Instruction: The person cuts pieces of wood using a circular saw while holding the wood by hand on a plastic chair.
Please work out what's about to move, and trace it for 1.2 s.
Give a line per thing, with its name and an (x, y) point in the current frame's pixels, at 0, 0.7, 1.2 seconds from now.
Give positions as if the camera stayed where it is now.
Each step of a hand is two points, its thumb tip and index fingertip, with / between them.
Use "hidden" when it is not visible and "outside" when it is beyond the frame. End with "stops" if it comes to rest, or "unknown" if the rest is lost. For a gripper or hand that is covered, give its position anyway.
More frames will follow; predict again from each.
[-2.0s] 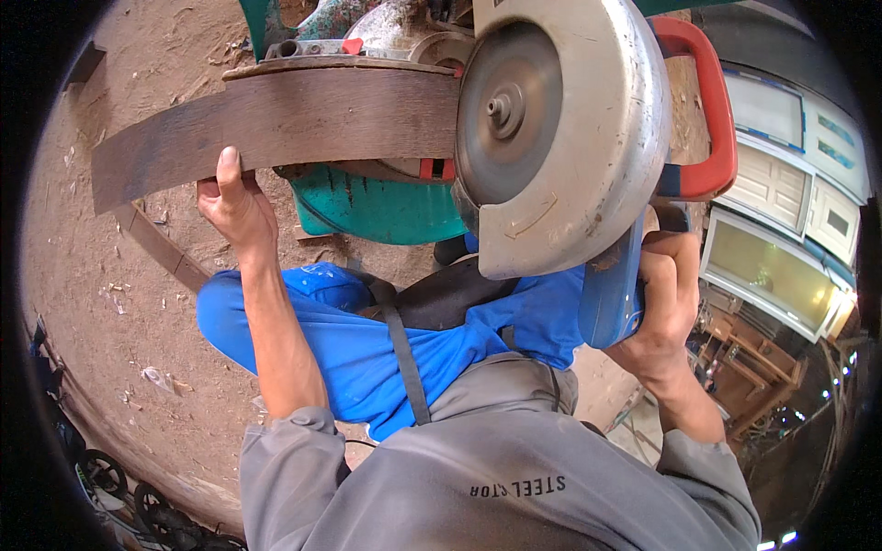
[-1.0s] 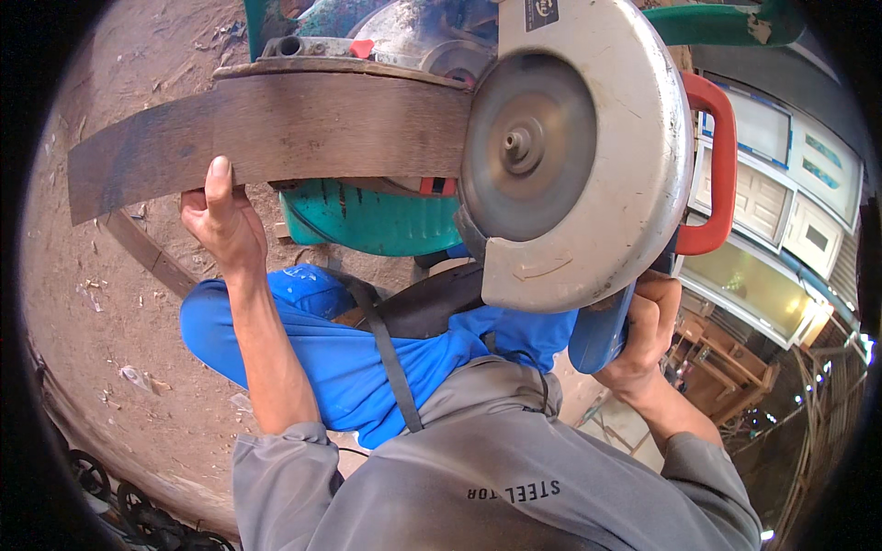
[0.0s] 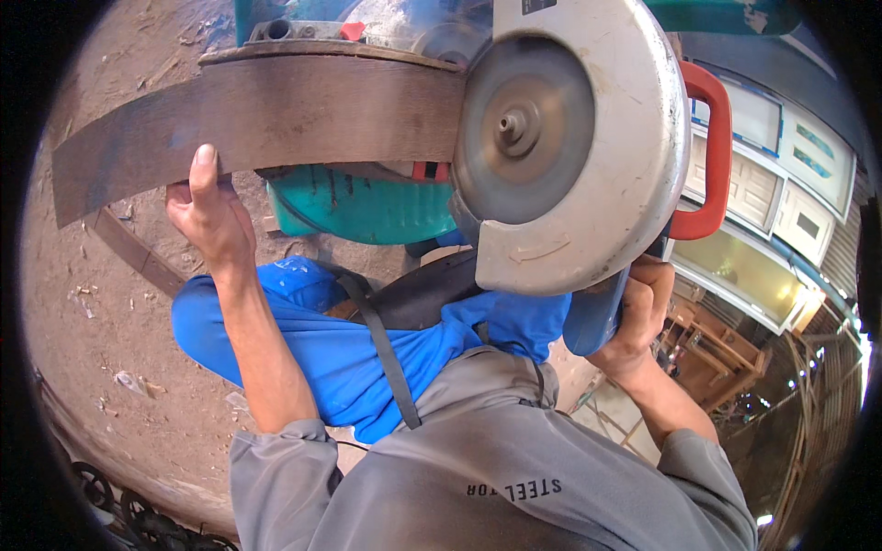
dark brown wooden board: (255, 113) (249, 107) (380, 128)
left hand: (204, 149)/(196, 127) (203, 140)/(205, 123) (208, 130)/(213, 108)
right hand: (587, 281)/(609, 276) (580, 277)/(607, 269) (573, 261)/(603, 264)

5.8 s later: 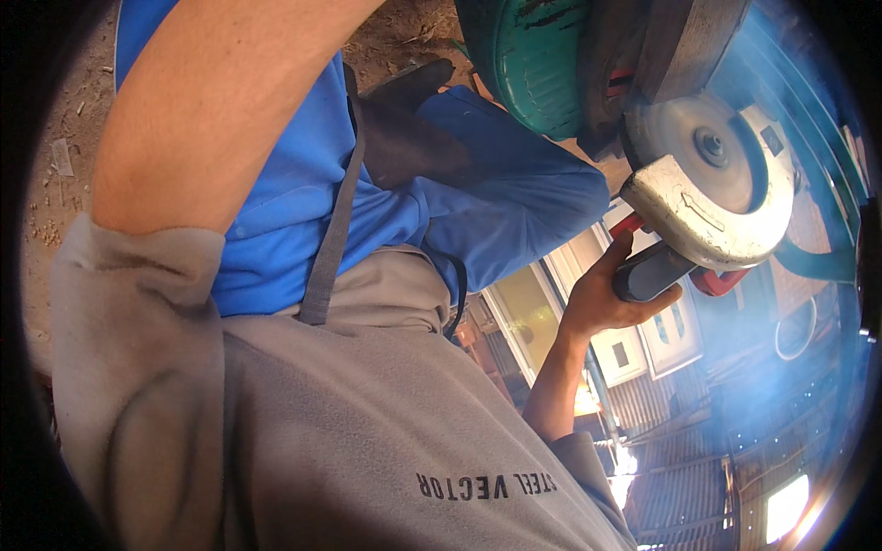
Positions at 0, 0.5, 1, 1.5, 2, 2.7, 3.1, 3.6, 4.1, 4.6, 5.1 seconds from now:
circular miter saw with blue handle: (706, 196) (703, 194) (699, 190) (710, 197) (713, 201) (755, 248) (746, 261) (753, 258) stops
dark brown wooden board: hidden hidden (701, 44) (698, 42) outside hidden hidden outside outside outside outside
short brown wood offcut: hidden hidden hidden hidden hidden (662, 185) (662, 185) (614, 102) (578, 17) (557, 32) (559, 120)
right hand: (627, 236)/(668, 255) (625, 228)/(664, 254) (615, 221)/(650, 245) (625, 242)/(658, 266) (630, 246)/(667, 271) (717, 309)/(732, 294) (712, 330)/(734, 305) (598, 103)/(632, 118) (584, 86)/(633, 100) (561, 175)/(588, 160) (589, 205)/(597, 212)

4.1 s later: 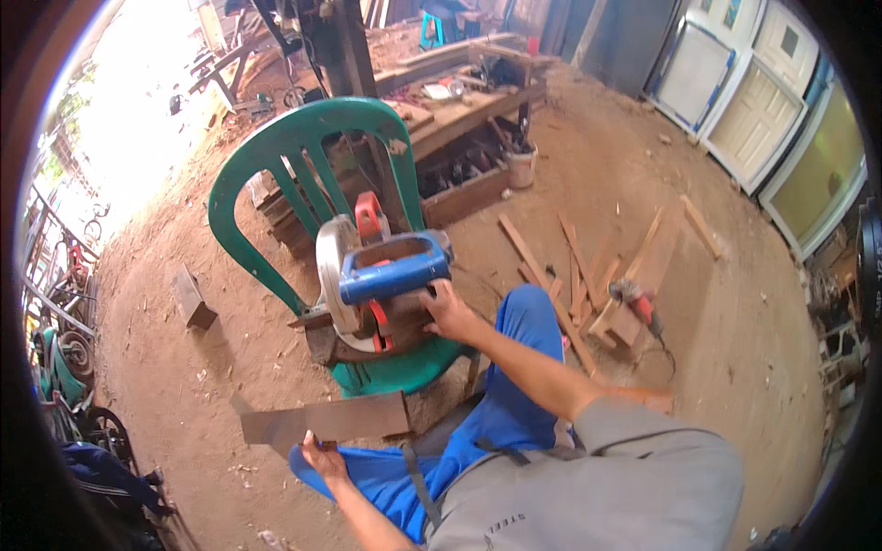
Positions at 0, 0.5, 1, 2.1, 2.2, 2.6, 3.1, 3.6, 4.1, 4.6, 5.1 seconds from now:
circular miter saw with blue handle: (365, 273) (365, 273) (365, 273) (365, 273) (365, 273) (365, 273) (365, 273) (357, 272) (370, 267) (380, 273) (385, 281)
dark brown wooden board: (327, 419) (330, 419) (339, 415) (376, 385) (376, 378) (370, 341) (355, 329) (348, 327) stops
short brown wood offcut: (411, 318) (442, 312) (546, 269) (546, 269) (546, 269) hidden hidden hidden hidden hidden hidden
left hand: (312, 434)/(309, 425) (308, 433)/(312, 423) (308, 431)/(313, 422) (361, 400)/(360, 392) (358, 393)/(358, 385) (366, 344)/(374, 341) (365, 347)/(355, 359) (371, 344)/(345, 325) stops
right hand: (430, 326)/(425, 296) (474, 342)/(486, 305) (514, 301)/(539, 276) (562, 307)/(582, 277) (509, 338)/(516, 301) (445, 339)/(438, 297) (445, 323)/(446, 286) (380, 315)/(383, 259) (415, 291)/(393, 267) (434, 300)/(404, 282) (444, 323)/(410, 301)

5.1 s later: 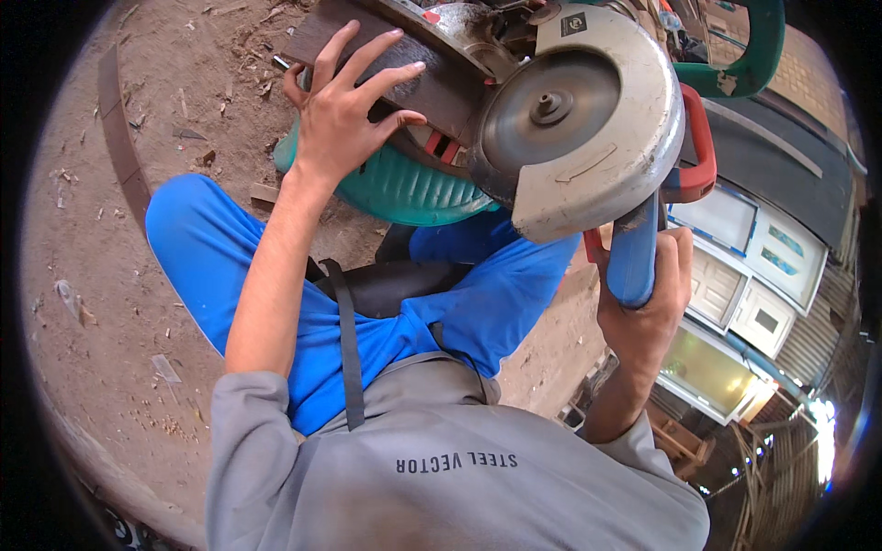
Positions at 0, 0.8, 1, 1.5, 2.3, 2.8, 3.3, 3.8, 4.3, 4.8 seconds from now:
circular miter saw with blue handle: (595, 135) (585, 140) (584, 141) (582, 140) (578, 141) (577, 142) (580, 145) (574, 151) (568, 153) (566, 149)
right hand: (611, 275)/(636, 239) (585, 270)/(611, 245) (584, 269)/(610, 247) (579, 273)/(605, 247) (572, 271)/(598, 249) (571, 268)/(593, 250) (564, 270)/(590, 259) (559, 267)/(577, 252) (555, 269)/(576, 250) (548, 267)/(569, 254)

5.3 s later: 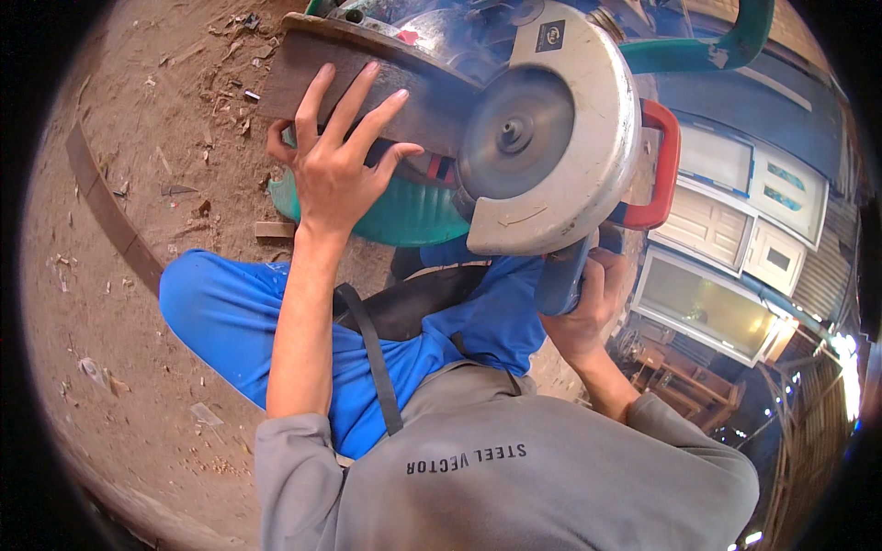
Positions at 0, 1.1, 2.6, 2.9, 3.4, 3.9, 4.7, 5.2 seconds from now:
circular miter saw with blue handle: (555, 154) (564, 160) (630, 137) stops
dark brown wooden board: (372, 94) (375, 100) (343, 81) (311, 80) (291, 101) (282, 161) (489, 263) (616, 262)
rectangular brown wood piece: hidden hidden (527, 152) (510, 160) (500, 147) (570, 229) (540, 323) (619, 259)
left hand: (420, 147)/(410, 100) (414, 136)/(407, 103) (270, 79)/(269, 73) (254, 91)/(254, 85) (239, 122)/(239, 115) (214, 227)/(217, 211) (432, 297)/(438, 275) (474, 289)/(460, 260)
right hand: (553, 275)/(573, 259) (550, 284)/(587, 254) (555, 154)/(564, 141) (528, 153)/(538, 134) (519, 149)/(523, 132) (574, 223)/(566, 200) (544, 289)/(546, 262) (602, 269)/(593, 255)

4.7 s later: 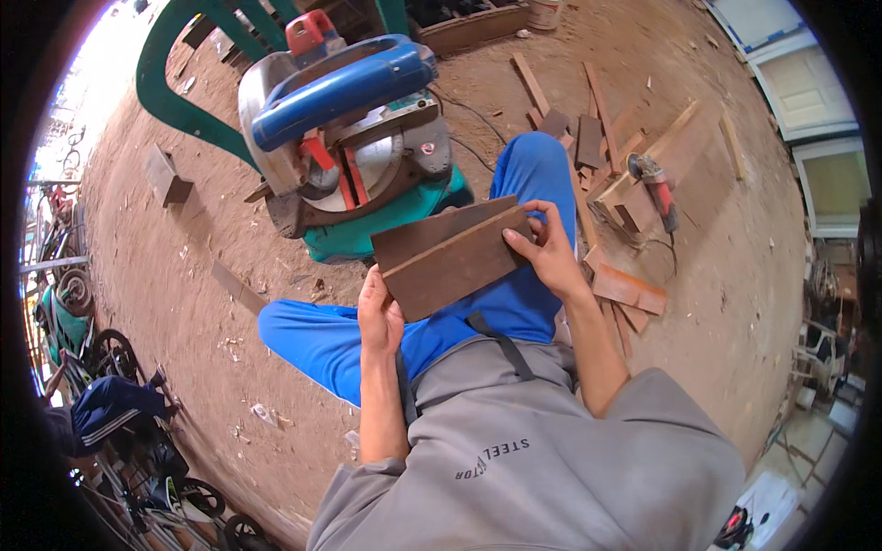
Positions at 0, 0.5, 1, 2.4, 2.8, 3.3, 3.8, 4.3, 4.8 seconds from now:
dark brown wooden board: (427, 234) (585, 160) (569, 137) (569, 137) (569, 137) (569, 137) (569, 137) (569, 137) hidden
rectangular brown wood piece: (459, 264) (586, 155) (569, 137) (569, 137) (569, 137) (569, 137) (569, 137) (569, 137) hidden
long brown plank with marked lines: (241, 291) (241, 291) (241, 291) (307, 320) (304, 314) (262, 326) (309, 294) (361, 278) (378, 206)
left hand: (378, 275)/(391, 260) (390, 257)/(410, 243) (250, 339)/(255, 322) (368, 352)/(356, 363) (350, 350)/(350, 349) (276, 349)/(283, 332) (332, 317)/(351, 290) (284, 348)/(309, 313) (313, 246)/(321, 239)
right hand: (509, 234)/(520, 208) (630, 182)/(622, 173) (578, 193)/(577, 192) (451, 263)/(460, 232) (427, 286)/(427, 263) (307, 338)/(314, 316) (401, 245)/(395, 231) (558, 201)/(548, 194) (608, 130)/(590, 132)

